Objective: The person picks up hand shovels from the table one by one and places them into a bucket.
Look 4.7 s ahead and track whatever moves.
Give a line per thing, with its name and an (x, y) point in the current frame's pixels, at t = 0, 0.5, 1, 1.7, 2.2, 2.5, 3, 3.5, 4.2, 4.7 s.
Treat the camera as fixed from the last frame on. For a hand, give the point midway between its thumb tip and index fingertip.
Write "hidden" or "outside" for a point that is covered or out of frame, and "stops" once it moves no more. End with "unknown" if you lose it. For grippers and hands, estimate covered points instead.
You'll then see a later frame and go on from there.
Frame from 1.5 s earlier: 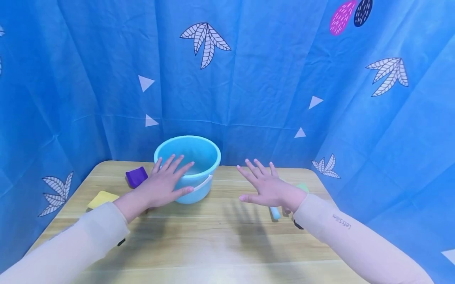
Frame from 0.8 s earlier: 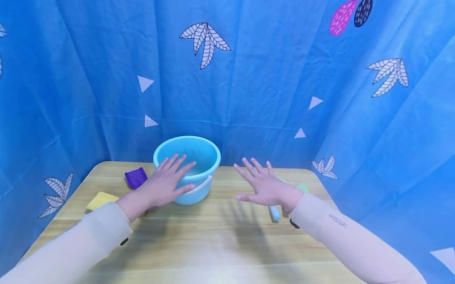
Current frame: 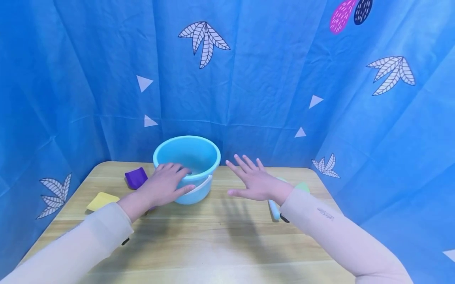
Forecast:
right hand: (224, 176) (218, 177) (213, 177) (208, 177) (205, 174) (199, 177) (196, 177) (194, 175) (195, 178) (198, 180)

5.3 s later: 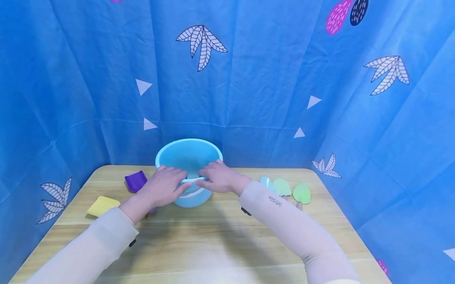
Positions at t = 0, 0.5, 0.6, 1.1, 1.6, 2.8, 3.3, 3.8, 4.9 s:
light blue plastic bucket: (190, 171) (192, 172) (193, 173) (197, 173) (200, 175) (208, 176) (212, 177) (215, 179) (216, 183)
left hand: (185, 184) (187, 186) (188, 187) (191, 188) (195, 189) (203, 192) (206, 193) (209, 194) (208, 201)
right hand: (195, 183) (199, 185) (201, 186) (204, 187) (208, 188) (215, 191) (219, 192) (222, 194) (222, 201)

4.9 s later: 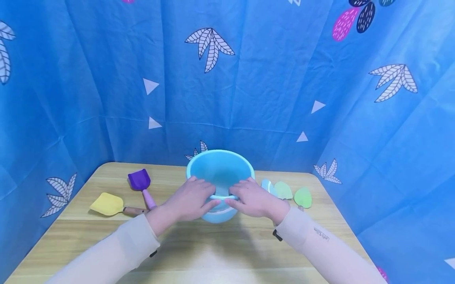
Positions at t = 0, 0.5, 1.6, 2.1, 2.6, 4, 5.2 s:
left hand: (213, 202) (213, 205) (213, 205) (213, 202) (210, 195) (162, 172) (148, 191)

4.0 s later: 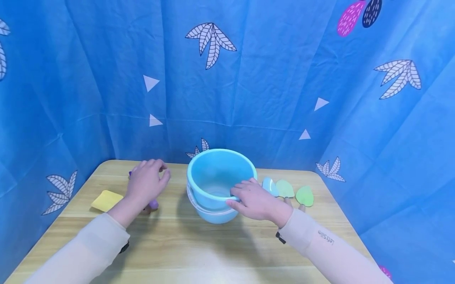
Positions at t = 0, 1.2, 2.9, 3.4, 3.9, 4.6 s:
left hand: (162, 170) (148, 190) (146, 199) unknown

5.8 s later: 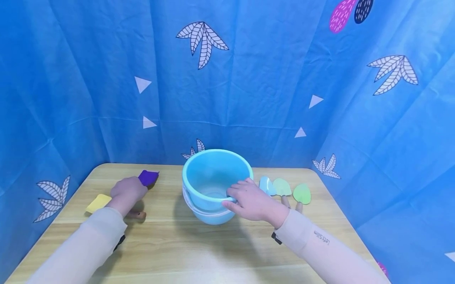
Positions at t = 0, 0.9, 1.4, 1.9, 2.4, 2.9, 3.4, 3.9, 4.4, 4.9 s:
purple shovel with pink handle: (143, 184) (151, 171) (158, 167) (160, 164) (166, 161) (174, 157) (185, 159) (189, 161) (195, 166) (198, 168)
left hand: (135, 192) (142, 180) (148, 176) (151, 171) (155, 169) (163, 166) (172, 170) (176, 171) (182, 174) (187, 174)

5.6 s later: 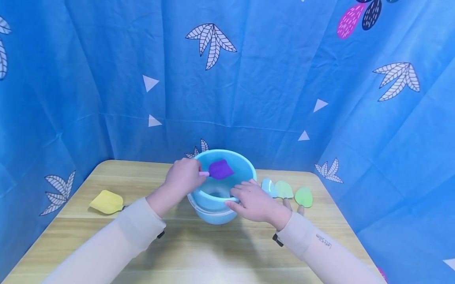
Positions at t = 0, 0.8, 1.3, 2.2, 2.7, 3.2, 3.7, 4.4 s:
purple shovel with pink handle: (212, 173) (217, 176) (216, 180) (219, 184) (220, 187) (218, 191) stops
left hand: (201, 178) (206, 179) (208, 179) (212, 182) (212, 182) (213, 184) (214, 186) (212, 189)

